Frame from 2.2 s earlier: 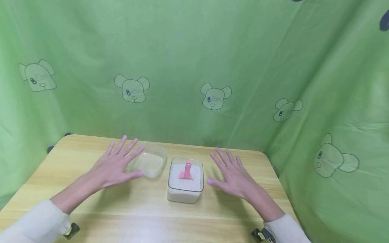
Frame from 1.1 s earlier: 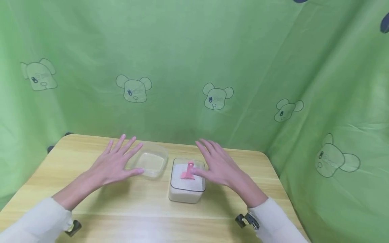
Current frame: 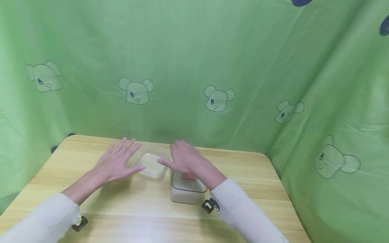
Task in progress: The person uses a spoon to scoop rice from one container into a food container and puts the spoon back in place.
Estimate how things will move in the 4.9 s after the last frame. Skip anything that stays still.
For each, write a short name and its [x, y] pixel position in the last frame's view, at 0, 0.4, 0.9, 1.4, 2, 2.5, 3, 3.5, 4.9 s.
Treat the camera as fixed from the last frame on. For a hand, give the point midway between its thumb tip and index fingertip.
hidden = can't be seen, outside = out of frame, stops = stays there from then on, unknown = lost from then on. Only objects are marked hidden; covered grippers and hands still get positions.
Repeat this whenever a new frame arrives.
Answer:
clear plastic food container: [153, 161] [153, 161] [153, 161] [151, 160] [154, 164] [152, 162] [151, 163] [148, 166] [144, 171]
left hand: [152, 153] [151, 152] [149, 152] [150, 152] [151, 153] [149, 154] [145, 162] [141, 167] [136, 172]
right hand: [176, 153] [171, 158] [170, 162] [172, 162] [175, 163] [173, 167] [174, 164] [174, 169] [172, 170]

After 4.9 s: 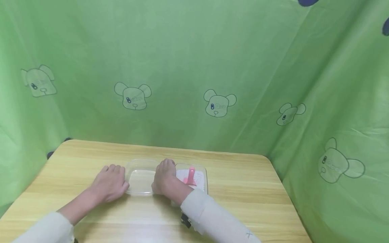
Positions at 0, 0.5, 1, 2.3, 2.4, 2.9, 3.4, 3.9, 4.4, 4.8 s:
right hand: [172, 176] [170, 177] [170, 179] [183, 172] [183, 172] [195, 174] [197, 175] [201, 177] [203, 176] [206, 175]

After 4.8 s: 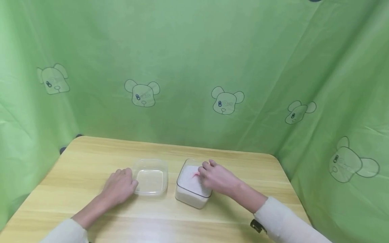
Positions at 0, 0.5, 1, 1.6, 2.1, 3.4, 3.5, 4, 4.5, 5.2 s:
pink plastic scoop: [197, 175] [198, 176] [199, 177] [200, 177] [199, 176] [197, 171] [197, 171] [191, 165] [180, 163] [171, 166]
right hand: [213, 173] [214, 172] [218, 170] [218, 172] [218, 171] [217, 166] [216, 166] [209, 161] [201, 158] [192, 161]

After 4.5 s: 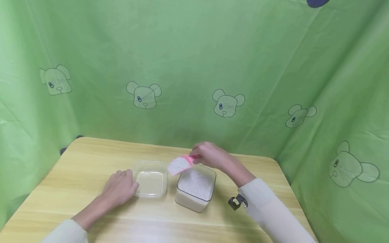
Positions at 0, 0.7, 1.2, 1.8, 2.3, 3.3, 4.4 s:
pink plastic scoop: [181, 165] [171, 168] [169, 169] [167, 170] [164, 170] [163, 167] [175, 155]
right hand: [201, 161] [192, 164] [191, 163] [189, 162] [186, 161] [184, 158] [198, 149]

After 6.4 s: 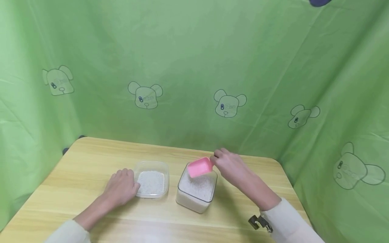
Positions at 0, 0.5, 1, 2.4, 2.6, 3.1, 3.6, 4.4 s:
pink plastic scoop: [200, 167] [202, 175] [202, 177] [191, 181] [190, 181] [202, 175] [203, 175] [195, 181]
right hand: [225, 160] [225, 167] [224, 168] [207, 184] [206, 182] [205, 180] [206, 182] [209, 186]

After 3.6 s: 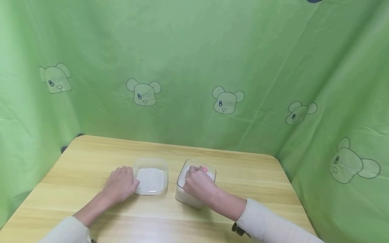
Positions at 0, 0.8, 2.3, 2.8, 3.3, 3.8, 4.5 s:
pink plastic scoop: [202, 171] [194, 177] [198, 178] [197, 178] [198, 176] [198, 174] [193, 170]
right hand: [205, 178] [208, 182] [215, 176] [216, 175] [217, 173] [218, 170] [213, 167]

